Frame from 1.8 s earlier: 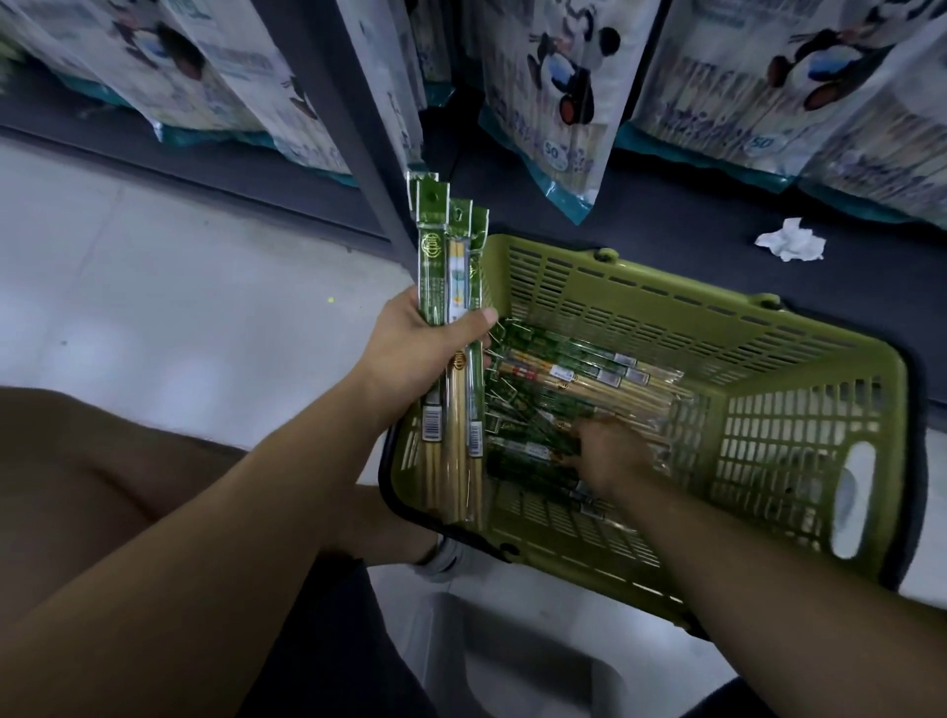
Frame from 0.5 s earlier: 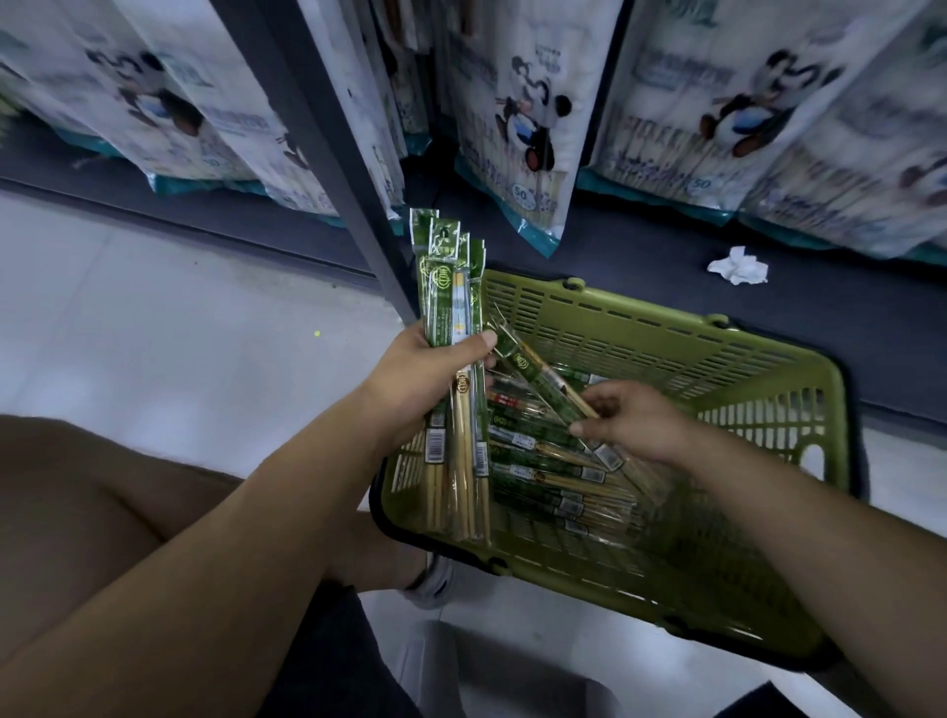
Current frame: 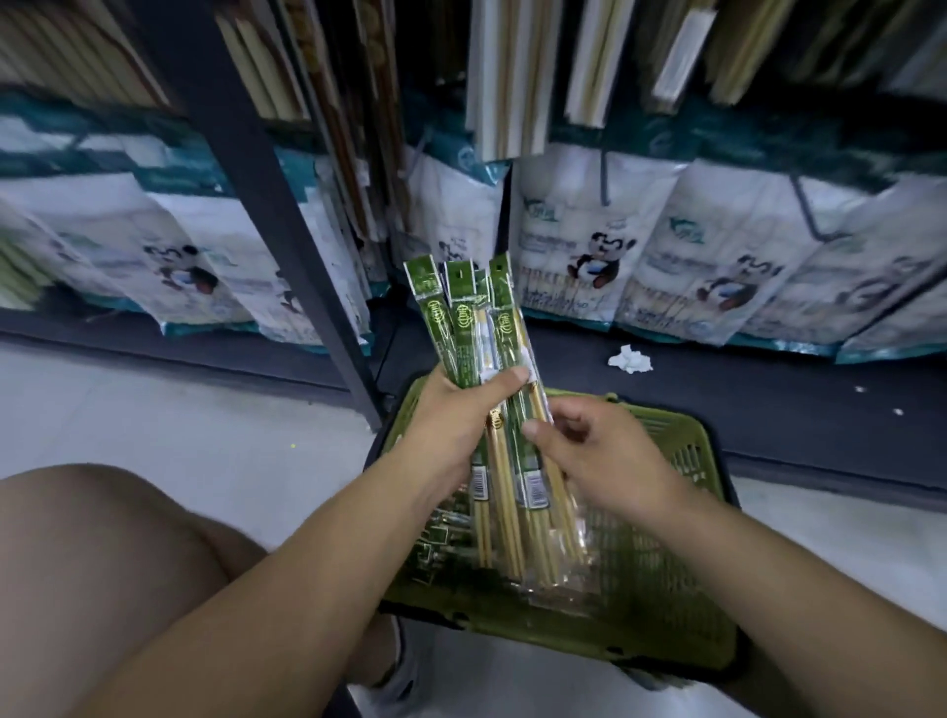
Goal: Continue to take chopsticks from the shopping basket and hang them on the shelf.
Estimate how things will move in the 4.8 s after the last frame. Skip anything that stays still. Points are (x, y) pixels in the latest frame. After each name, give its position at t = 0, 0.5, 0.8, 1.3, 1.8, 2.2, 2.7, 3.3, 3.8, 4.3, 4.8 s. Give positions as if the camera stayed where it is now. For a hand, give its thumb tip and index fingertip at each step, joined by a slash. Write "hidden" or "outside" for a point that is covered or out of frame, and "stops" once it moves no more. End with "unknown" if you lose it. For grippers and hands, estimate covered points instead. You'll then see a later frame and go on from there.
bunch of green chopstick packs: (485, 422) (557, 297) (654, 72) outside outside outside outside outside outside outside outside
chopstick pack with orange tops: (539, 422) (653, 289) outside outside outside outside outside outside hidden hidden hidden
left hand: (530, 377)/(507, 363) (645, 263)/(616, 230) (779, 25)/outside outside outside outside outside outside outside outside outside
right hand: (521, 424)/(537, 450) (645, 270)/(647, 305) outside unknown

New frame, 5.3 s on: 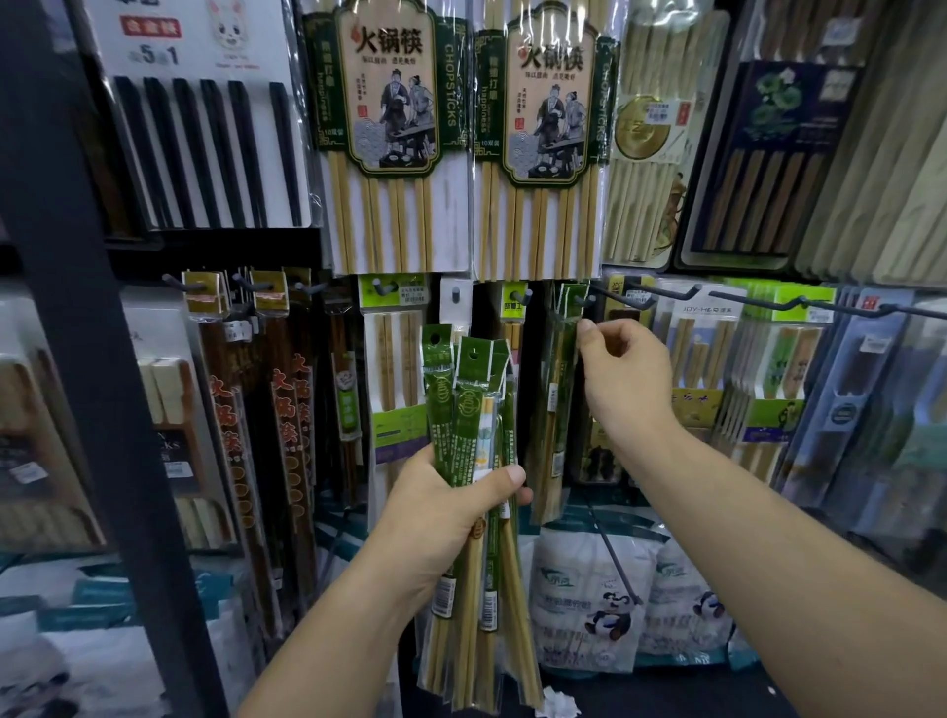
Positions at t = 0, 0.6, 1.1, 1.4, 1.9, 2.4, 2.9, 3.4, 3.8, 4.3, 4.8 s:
green chopstick pack: hidden (515, 497) (582, 452) (583, 452) (557, 409) (568, 417) hidden hidden hidden hidden hidden
chopstick pack with orange tops: hidden hidden hidden hidden (508, 520) (519, 509) (584, 465) (584, 437) (558, 420) hidden hidden
green chopstick pack: hidden hidden hidden hidden hidden hidden hidden hidden (503, 528) (554, 479) (575, 454)
left hand: (519, 464)/(495, 456) (519, 463)/(516, 435) (507, 457)/(496, 441) (507, 457)/(495, 442) (520, 461)/(493, 448) (525, 456)/(510, 432) (507, 451)/(496, 466) (523, 457)/(494, 445) (531, 458)/(498, 439) (514, 461)/(498, 468) (492, 436)/(489, 470)
right hand: (587, 316)/(581, 341) (519, 381)/(516, 381) (600, 304)/(587, 345) (601, 308)/(585, 344) (590, 321)/(587, 352) (527, 367)/(516, 389) (599, 308)/(583, 349) (593, 307)/(581, 351) (528, 363)/(519, 386) (578, 332)/(566, 349) (594, 309)/(589, 336)

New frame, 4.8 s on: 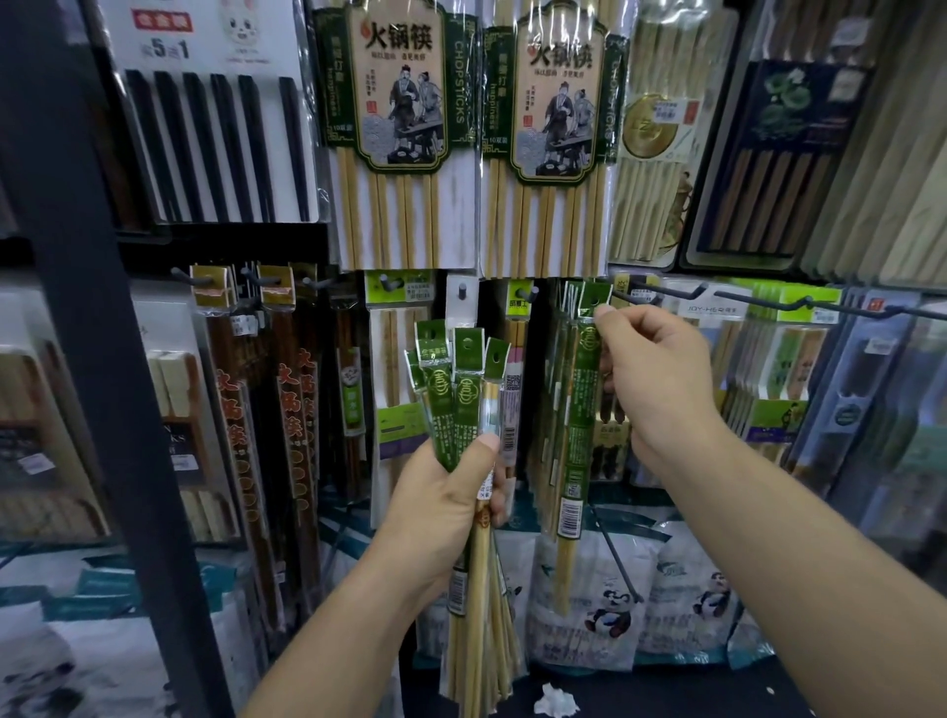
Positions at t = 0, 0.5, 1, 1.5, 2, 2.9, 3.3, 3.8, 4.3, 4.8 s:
green chopstick pack: (579, 452) (586, 440) (565, 410) hidden hidden hidden hidden hidden hidden hidden
chopstick pack with blue tops: (484, 518) (487, 517) (501, 513) (510, 510) (579, 449) (586, 437) (562, 412) (581, 415) hidden hidden
green chopstick pack: hidden hidden hidden hidden (473, 512) (476, 515) (476, 515) (491, 511) (574, 436) (558, 410)
left hand: (496, 432)/(493, 466) (496, 431)/(499, 454) (509, 431)/(507, 436) (522, 435)/(532, 423) (506, 439)/(506, 454) (511, 438)/(510, 456) (518, 439)/(509, 469) (514, 425)/(502, 453) (496, 425)/(500, 462) (506, 434)/(502, 461)
right hand: (599, 307)/(594, 334) (601, 306)/(595, 346) (572, 345)/(565, 373) (527, 381)/(520, 408) (596, 317)/(583, 343) (599, 324)/(585, 346) (592, 336)/(598, 354) (536, 359)/(526, 375) (603, 301)/(592, 337) (603, 320)/(594, 353)

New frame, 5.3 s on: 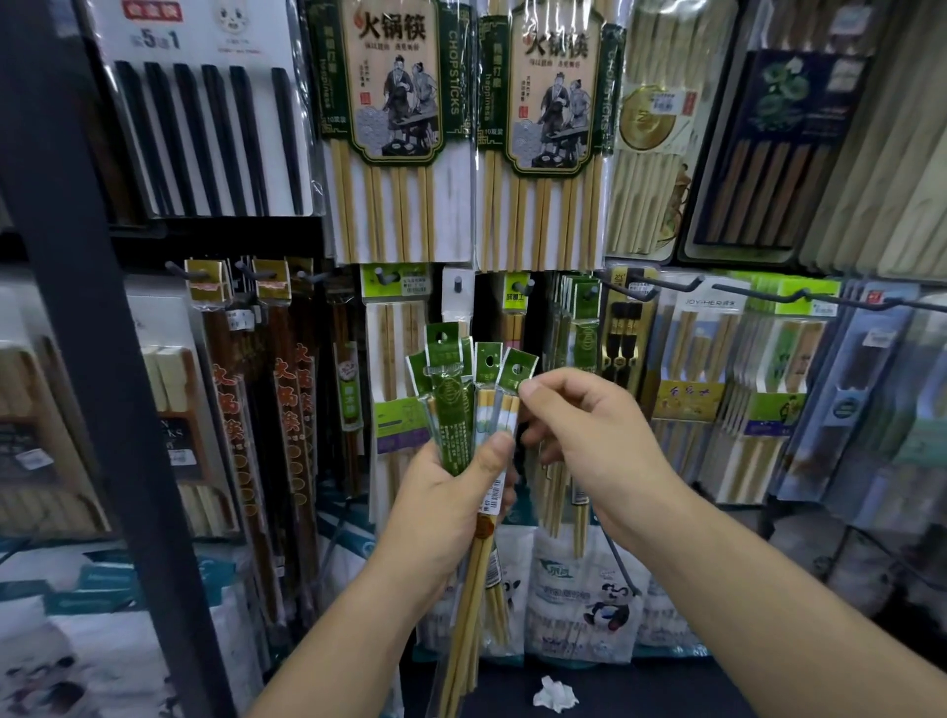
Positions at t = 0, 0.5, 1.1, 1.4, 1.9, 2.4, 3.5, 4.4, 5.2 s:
chopstick pack with blue tops: (485, 524) (567, 447) (584, 439) (553, 404) (581, 406) hidden hidden hidden hidden
chopstick pack with blue tops: hidden (468, 524) (469, 523) (472, 522) (489, 522) (537, 455) (575, 412) hidden hidden
green chopstick pack: hidden hidden hidden hidden hidden hidden (502, 508) (577, 450) (572, 421)
green chopstick pack: hidden hidden hidden hidden hidden hidden hidden (472, 509) (492, 505)
left hand: (510, 427)/(505, 436) (504, 435)/(502, 462) (503, 420)/(491, 446) (486, 426)/(487, 454) (503, 423)/(519, 436) (488, 426)/(506, 457) (515, 440)/(536, 435) (502, 443)/(524, 430) (500, 425)/(500, 433)
right hand: (523, 383)/(515, 401) (601, 306)/(589, 334) (601, 298)/(596, 334) (604, 316)/(602, 339) (521, 366)/(516, 385) (603, 299)/(587, 317) (519, 366)/(518, 390) (604, 297)/(595, 339) (548, 339)/(542, 372)

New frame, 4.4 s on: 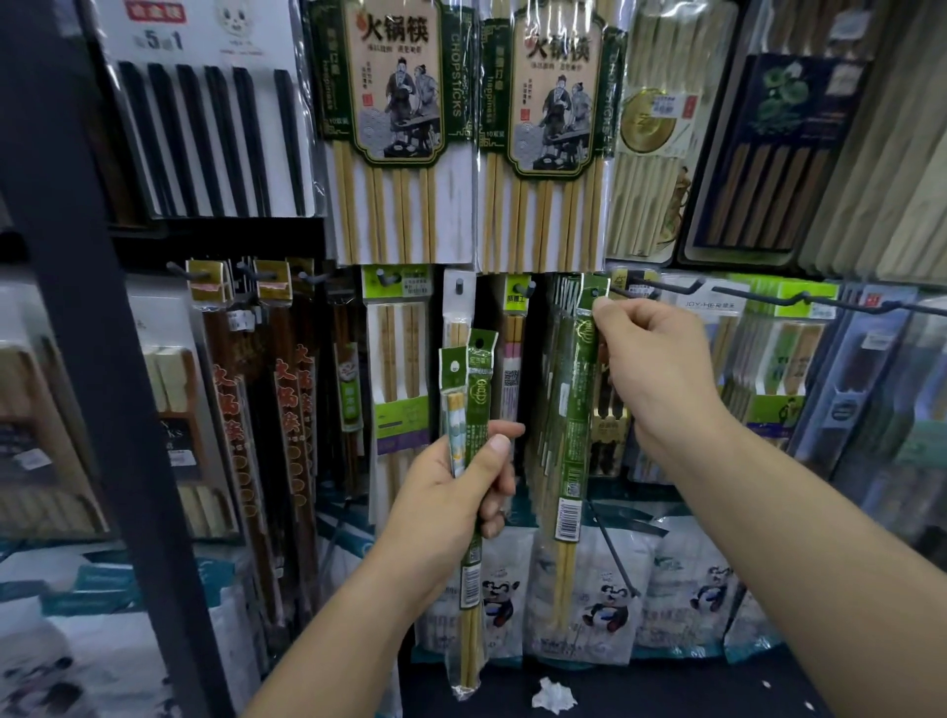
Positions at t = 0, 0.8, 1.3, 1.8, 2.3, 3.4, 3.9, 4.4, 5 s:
bunch of green chopstick packs: (471, 512) (485, 509) (489, 517) hidden hidden hidden hidden hidden hidden
green chopstick pack: (577, 452) (573, 422) (573, 422) hidden hidden hidden hidden hidden hidden
green chopstick pack: (473, 511) (493, 506) (513, 511) (582, 444) (590, 440) (590, 430) hidden hidden hidden
chopstick pack with blue tops: (462, 518) (471, 512) (488, 515) (476, 530) (486, 534) (557, 506) (582, 457) (593, 438) (578, 412)
left hand: (503, 445)/(525, 432) (501, 427)/(501, 434) (520, 429)/(523, 429) (509, 418)/(518, 460) (515, 434)/(531, 466) (580, 412)/(602, 410) (588, 379)/(593, 381) (588, 390)/(580, 396) (584, 341)/(547, 326)
right hand: (605, 299)/(596, 341) (549, 341)/(543, 374) (536, 347)/(530, 374) (606, 297)/(608, 340) (606, 295)/(610, 344) (587, 357)/(581, 376) (611, 305)/(604, 334) (605, 310)/(603, 345) (594, 364)/(568, 340)

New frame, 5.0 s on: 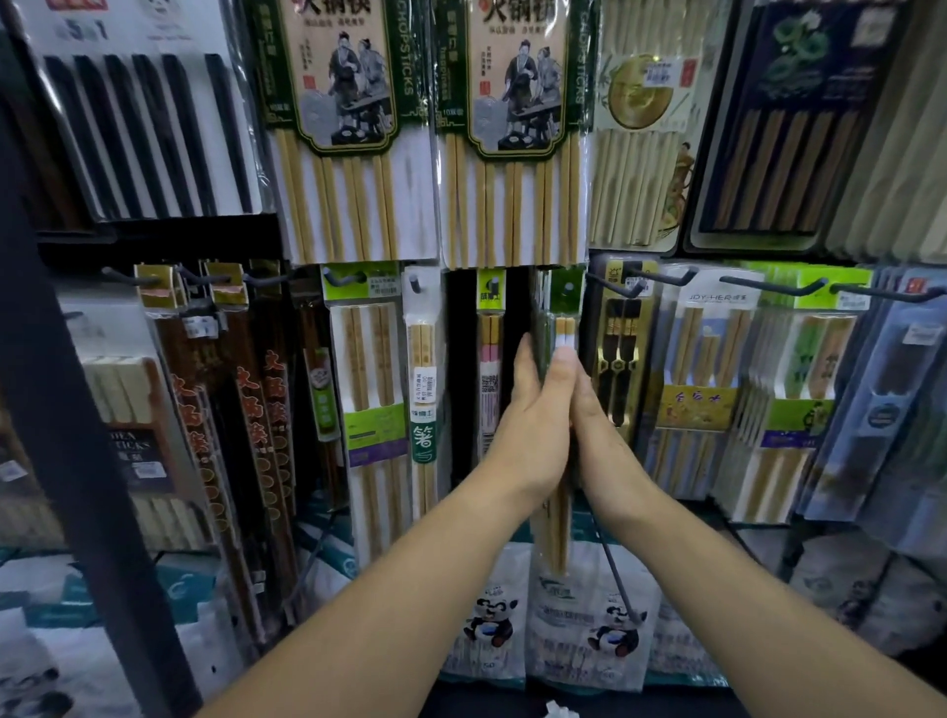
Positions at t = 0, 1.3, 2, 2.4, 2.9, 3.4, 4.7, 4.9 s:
chopstick pack with blue tops: (561, 422) (535, 402) hidden hidden hidden hidden hidden hidden
left hand: (563, 342)/(530, 325) (508, 659)/(503, 624) outside outside outside outside outside outside
right hand: (573, 368)/(552, 341) (545, 636)/(540, 620) outside outside outside outside outside outside

